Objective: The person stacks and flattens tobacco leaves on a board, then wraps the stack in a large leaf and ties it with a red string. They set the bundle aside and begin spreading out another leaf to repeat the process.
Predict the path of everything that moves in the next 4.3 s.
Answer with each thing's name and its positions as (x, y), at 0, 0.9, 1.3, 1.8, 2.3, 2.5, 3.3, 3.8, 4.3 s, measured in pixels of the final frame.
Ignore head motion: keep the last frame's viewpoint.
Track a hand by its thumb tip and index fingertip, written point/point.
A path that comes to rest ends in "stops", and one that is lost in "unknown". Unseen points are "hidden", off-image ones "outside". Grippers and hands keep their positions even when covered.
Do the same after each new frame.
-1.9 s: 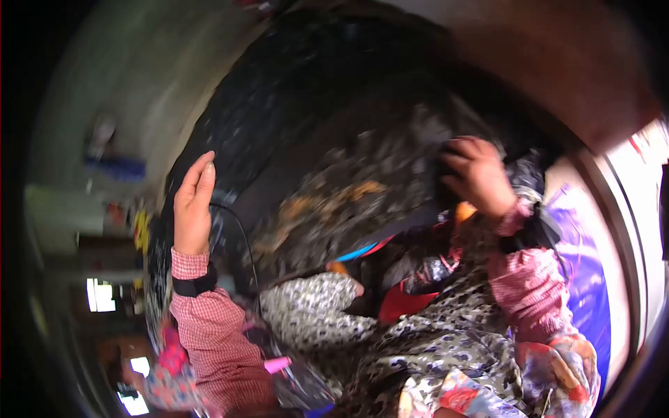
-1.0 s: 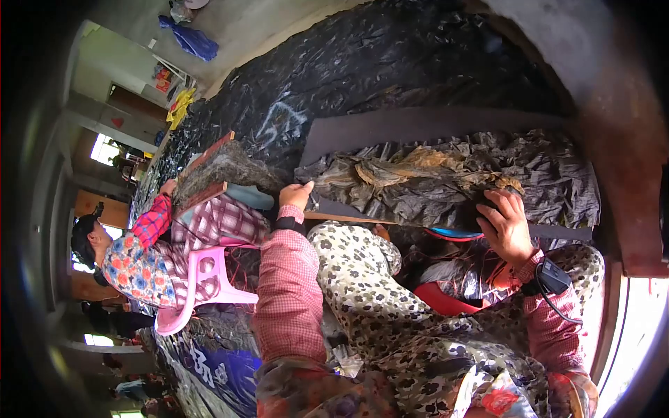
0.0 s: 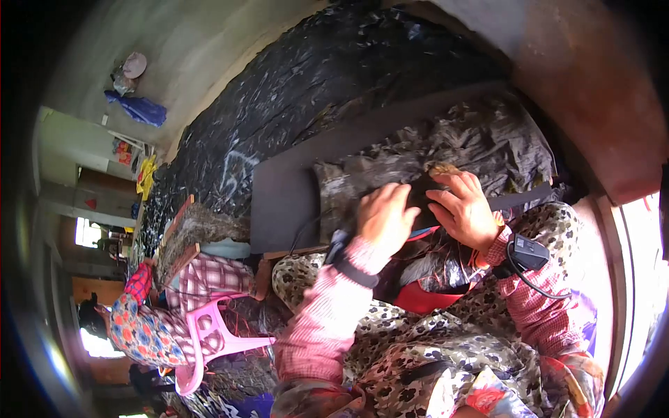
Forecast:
stack of dark wrinkled leaves: (434, 167) (438, 171) (444, 165) (446, 156) (451, 163) (444, 159) (438, 162) (359, 194) (371, 188)
left hand: (407, 208)/(402, 187) (368, 214)/(365, 196) (368, 216)/(368, 198) (426, 157)/(424, 141) (426, 175)/(437, 154) (429, 176)/(435, 155) (430, 174)/(429, 156) (335, 182)/(339, 177) (335, 184)/(326, 189)
right hand: (437, 208)/(432, 193) (418, 201)/(413, 186) (422, 198)/(415, 190) (439, 181)/(438, 175) (449, 171)/(447, 161) (447, 170)/(446, 157) (509, 116)/(515, 110) (368, 196)/(364, 184) (394, 190)/(389, 169)

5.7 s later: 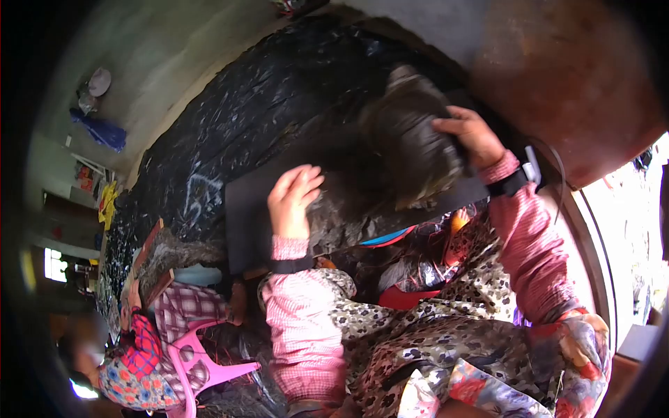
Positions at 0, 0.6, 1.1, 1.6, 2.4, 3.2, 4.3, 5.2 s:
stack of dark wrinkled leaves: (392, 172) (427, 165) (416, 171) (417, 168) (417, 167) (425, 159) (405, 173) (404, 174)
left hand: (305, 174)/(307, 168) (375, 185)/(373, 176) (381, 198)/(376, 173) (391, 186)/(381, 166) (383, 164)/(382, 159) (391, 192)/(386, 173) unknown
right hand: (434, 124)/(427, 117) (472, 141)/(471, 134) (451, 155)/(449, 150) (428, 170)/(425, 163) (422, 183)/(419, 174) (420, 174)/(415, 155) (394, 156)/(398, 150) (403, 157)/(405, 152)

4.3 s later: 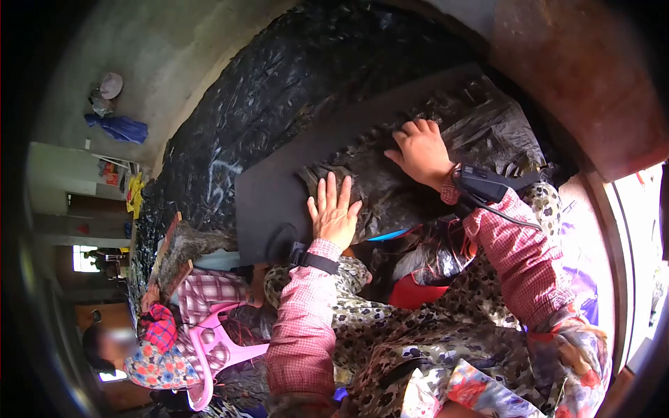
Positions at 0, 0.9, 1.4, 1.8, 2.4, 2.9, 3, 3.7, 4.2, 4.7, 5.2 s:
stack of dark wrinkled leaves: (408, 165) (408, 165) (416, 162) (419, 159) (422, 151) (393, 175) (360, 163) (339, 195) (341, 196) (347, 197) (382, 178)
right hand: (394, 147)/(399, 139) (406, 146)/(407, 141) (414, 176)/(404, 161) (520, 129)/(525, 141) (515, 116)/(518, 134) (431, 125)/(441, 106) (365, 180)/(365, 168) (377, 198)/(363, 172) (366, 191)/(360, 159) (399, 168)/(405, 139) (405, 114)/(400, 96)

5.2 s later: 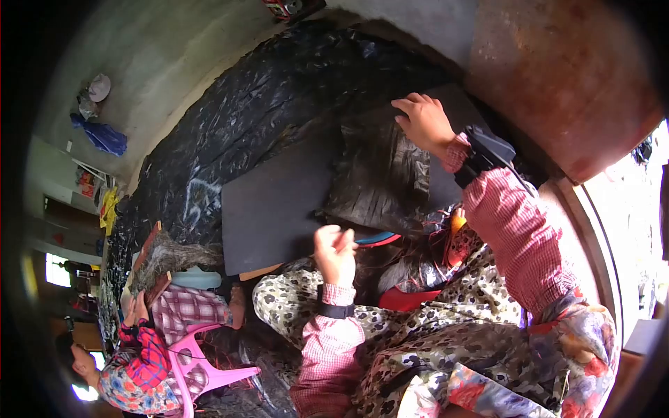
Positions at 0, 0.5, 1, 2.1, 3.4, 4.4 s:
left hand: (352, 230)/(340, 224) (390, 211)/(378, 186) (392, 210)/(378, 185) (385, 216)/(372, 193) (368, 305)/(367, 297) (375, 300)/(380, 295)
right hand: (401, 120)/(396, 105) (371, 161)/(375, 134) (382, 192)/(375, 160) (397, 147)/(398, 131) (403, 293)/(400, 289) (418, 265)/(420, 265)

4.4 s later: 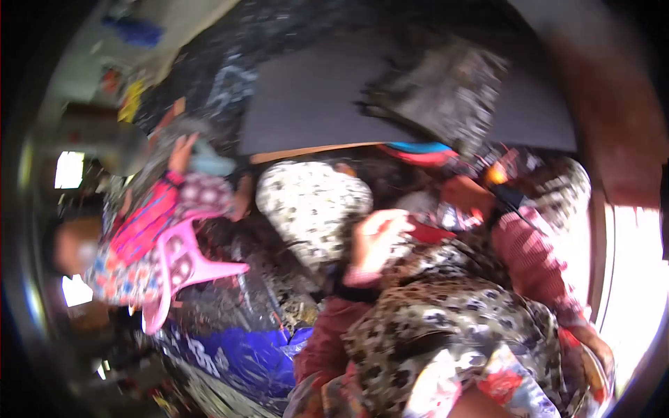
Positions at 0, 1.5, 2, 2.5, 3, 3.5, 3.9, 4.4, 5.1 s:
red string: hidden hidden (440, 205) (436, 166) (404, 163) (421, 212) (433, 195) (427, 155) (434, 148)
left hand: (397, 219)/(404, 215) (409, 212)/(409, 212) (415, 206)/(421, 192) (397, 219)/(402, 216) (406, 219)/(406, 223) (408, 218)/(414, 220) (400, 209)/(405, 213) (371, 149)/(374, 149) (392, 115)/(394, 109)
right hand: (445, 201)/(447, 202) (431, 210)/(430, 209) (442, 238)/(418, 232) (531, 115)/(493, 87) (493, 145)/(460, 117) (422, 213)/(422, 218) (460, 182)/(471, 194) (471, 168)/(469, 163) (459, 165)/(468, 138)

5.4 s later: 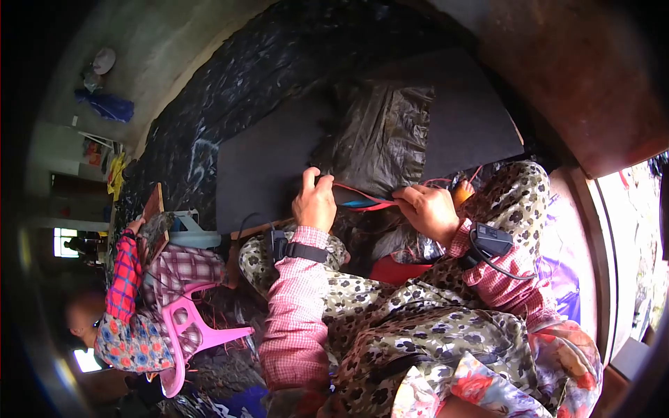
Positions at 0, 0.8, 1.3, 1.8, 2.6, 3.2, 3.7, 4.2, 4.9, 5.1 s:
stack of dark wrinkled leaves: (378, 136) (378, 136) (378, 136) (378, 136) (379, 138) (377, 137) (388, 140) (390, 119) (384, 129) (386, 134)
red string: (371, 199) (356, 203) (359, 208) (380, 215) (389, 211) (385, 210) (399, 205) (450, 117) (464, 102) (464, 102)
left hand: (329, 184)/(329, 179) (316, 191)/(315, 192) (314, 179)/(314, 165) (371, 190)/(373, 176) (377, 207)/(382, 183) (377, 189)/(377, 180) (378, 185)/(378, 179) (358, 156)/(362, 146) (411, 184)/(412, 176) (399, 192)/(398, 185)
right hand: (400, 203)/(399, 195) (390, 216)/(395, 219) (387, 217)/(391, 225) (386, 221)/(390, 226) (388, 215)/(387, 223) (393, 201)/(387, 212) (411, 187)/(397, 182) (422, 148)/(424, 144) (433, 164)/(429, 136) (413, 202)/(398, 164)

